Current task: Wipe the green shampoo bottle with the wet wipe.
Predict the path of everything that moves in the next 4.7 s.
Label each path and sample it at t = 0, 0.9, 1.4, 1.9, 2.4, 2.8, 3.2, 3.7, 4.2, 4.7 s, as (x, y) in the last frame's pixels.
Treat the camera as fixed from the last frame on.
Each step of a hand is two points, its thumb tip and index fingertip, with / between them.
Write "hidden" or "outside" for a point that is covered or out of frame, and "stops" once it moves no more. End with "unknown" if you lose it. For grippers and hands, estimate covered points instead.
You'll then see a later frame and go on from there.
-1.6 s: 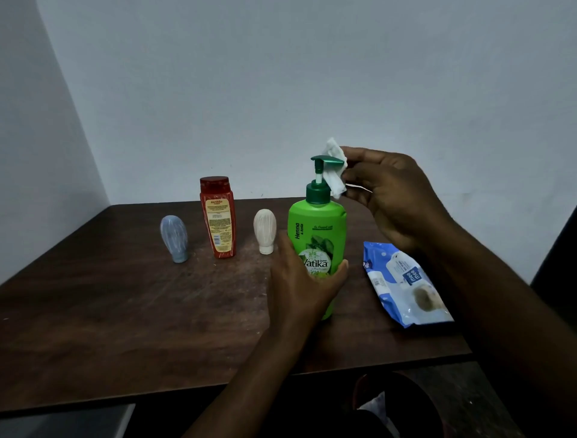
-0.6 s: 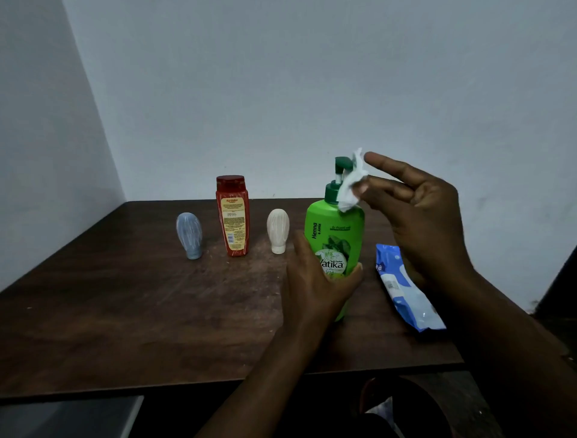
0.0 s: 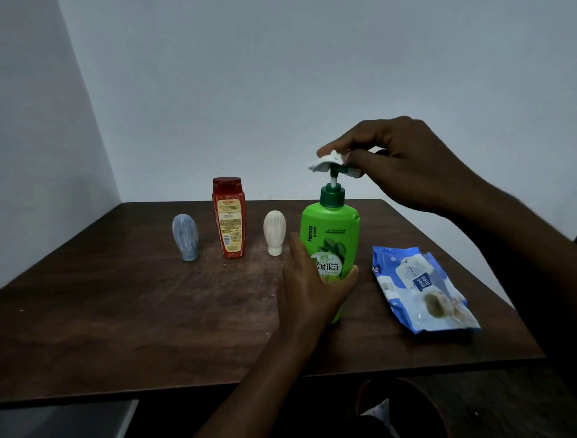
white wet wipe: (332, 163) (358, 177) (343, 166) (355, 183) (347, 173) (366, 182) (355, 173) (381, 193) (374, 191) (345, 182)
left hand: (361, 269)/(308, 236) (363, 269)/(308, 236) (355, 258)/(319, 234) (357, 253)/(324, 232) (359, 253)/(325, 235) (361, 254)/(326, 237) stops
right hand: (348, 154)/(320, 153) (360, 173)/(355, 166) (345, 156)/(339, 151) (363, 183)/(352, 165) (335, 163)/(369, 136) (356, 180)/(362, 160) (355, 157)/(346, 141) (392, 174)/(369, 165) (352, 187)/(376, 158) (340, 171)/(341, 167)

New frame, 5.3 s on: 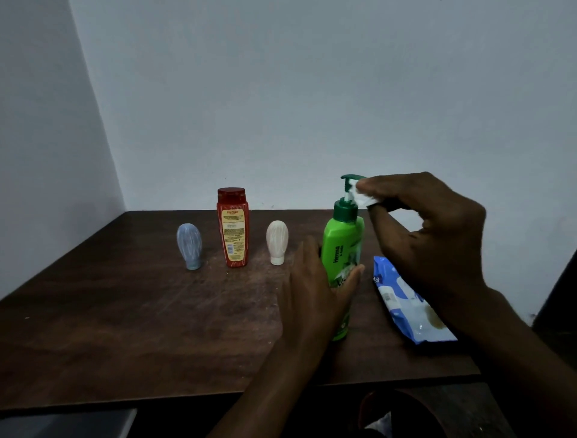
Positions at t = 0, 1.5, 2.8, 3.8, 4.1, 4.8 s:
green pump shampoo bottle: (341, 267) (340, 269) (340, 268) (316, 257) (320, 257) (330, 248)
white wet wipe: (362, 194) (352, 206) (357, 201) (380, 242) (354, 269) (352, 272)
left hand: (364, 266)/(328, 251) (365, 269)/(329, 248) (363, 267)/(328, 249) (328, 249)/(322, 242) (311, 237)/(326, 239) (324, 243)/(325, 232)
right hand: (383, 201)/(371, 183) (363, 213)/(356, 196) (374, 209)/(362, 198) (394, 239)/(387, 231) (369, 264)/(359, 256) (356, 271)/(351, 255)

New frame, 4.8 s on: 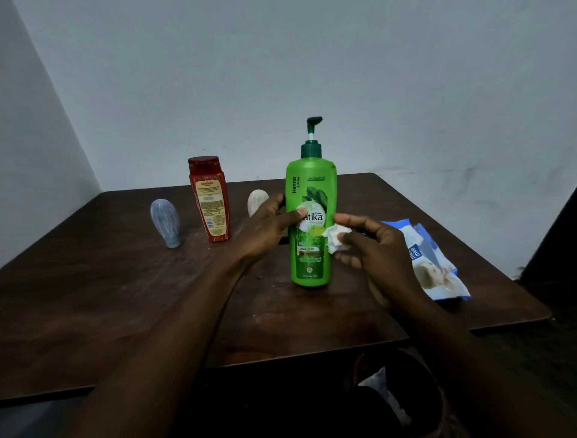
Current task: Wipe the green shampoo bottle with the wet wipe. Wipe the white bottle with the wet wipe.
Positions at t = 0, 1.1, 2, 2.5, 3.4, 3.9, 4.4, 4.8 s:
green pump shampoo bottle: (311, 214) (303, 180) (292, 182) stops
white wet wipe: (336, 238) (322, 195) (313, 213) (301, 219) (277, 249) (281, 219) (279, 230) (281, 241)
small white squeeze bottle: (257, 203) (257, 203) (257, 203) (256, 206) (230, 244) (229, 251) (218, 244) (217, 241)
left hand: (305, 209)/(307, 198) (297, 181)/(296, 169) (279, 201)/(255, 175) (268, 223)/(254, 210) (286, 270)/(275, 242) (285, 268)/(278, 243) (276, 257)/(274, 240) (277, 258)/(269, 241)
right hand: (340, 236)/(334, 220) (326, 191)/(322, 183) (317, 208)/(319, 196) (303, 220)/(303, 208) (293, 263)/(281, 252) (292, 223)/(284, 216) (294, 240)/(280, 228) (292, 254)/(278, 239)

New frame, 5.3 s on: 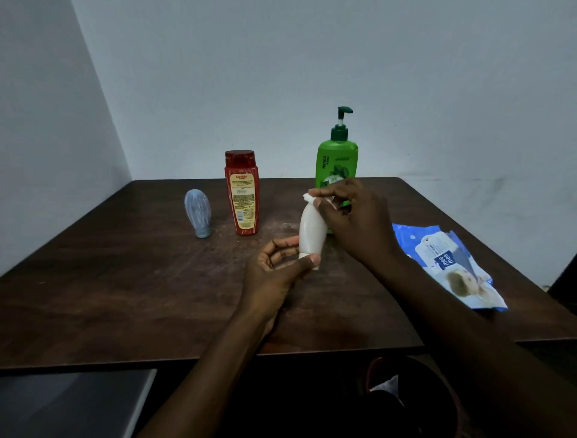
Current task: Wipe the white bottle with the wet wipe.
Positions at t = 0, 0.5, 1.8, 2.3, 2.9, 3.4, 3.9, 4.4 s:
white wet wipe: (311, 199) (294, 243) (317, 248) (302, 215) (305, 182) (292, 234) (310, 194) (297, 225)
small white squeeze bottle: (312, 232) (310, 220) (308, 221) (300, 213) (303, 217) (298, 214) stops
left hand: (319, 260)/(303, 241) (306, 261)/(297, 242) (299, 242)/(296, 230) (297, 235)/(302, 218) (289, 239)/(306, 230) (283, 237)/(300, 226) (290, 231)/(308, 227) (284, 231)/(308, 227)
right hand: (320, 199)/(314, 189) (302, 252)/(297, 251) (317, 240)/(322, 228) (311, 224)/(307, 210) (317, 190)/(310, 178) (311, 244)/(296, 229) (325, 204)/(314, 190) (312, 238)/(301, 221)

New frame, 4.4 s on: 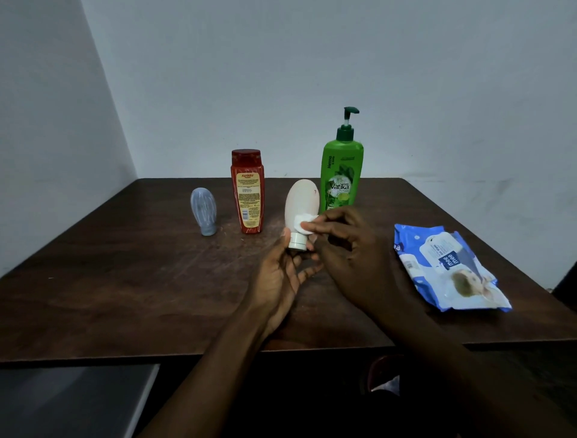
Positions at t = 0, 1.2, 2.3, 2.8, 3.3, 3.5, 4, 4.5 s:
white wet wipe: (304, 223) (293, 233) (325, 197) (321, 207) (324, 228) (320, 212) (316, 206) (309, 232)
small white squeeze bottle: (301, 213) (312, 204) (324, 221) (331, 221) (313, 211) (298, 208) (293, 209) (303, 209)
left hand: (290, 229)/(314, 225) (304, 239)/(302, 210) (313, 247)/(301, 210) (317, 245)/(299, 209) (293, 230)/(298, 226) (287, 228)/(296, 228) (296, 229)/(309, 225) (299, 232)/(310, 225)
right hand: (318, 236)/(307, 220) (308, 247)/(296, 238) (334, 188)/(319, 188) (326, 203)/(307, 203) (322, 219)/(311, 206) (320, 208)/(316, 194) (317, 221)/(316, 202) (323, 246)/(316, 233)

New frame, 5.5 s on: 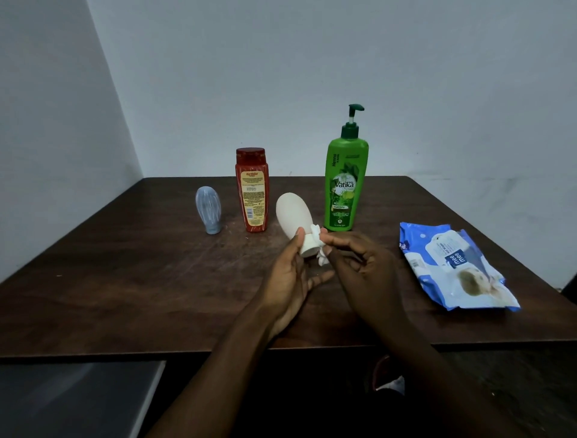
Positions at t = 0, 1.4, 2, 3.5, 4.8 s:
white wet wipe: (321, 246) (333, 248) (312, 238) (318, 237) (321, 244)
small white squeeze bottle: (297, 222) (309, 233) (298, 236) (293, 210) (296, 206)
left hand: (303, 230)/(327, 229) (309, 249)/(328, 244) (311, 248)/(334, 242) (298, 223)/(291, 216) (288, 216)/(272, 185)
right hand: (327, 249)/(322, 234) (341, 250)/(332, 235) (329, 256)/(318, 238) (324, 244)/(316, 232) (328, 250)/(321, 238)

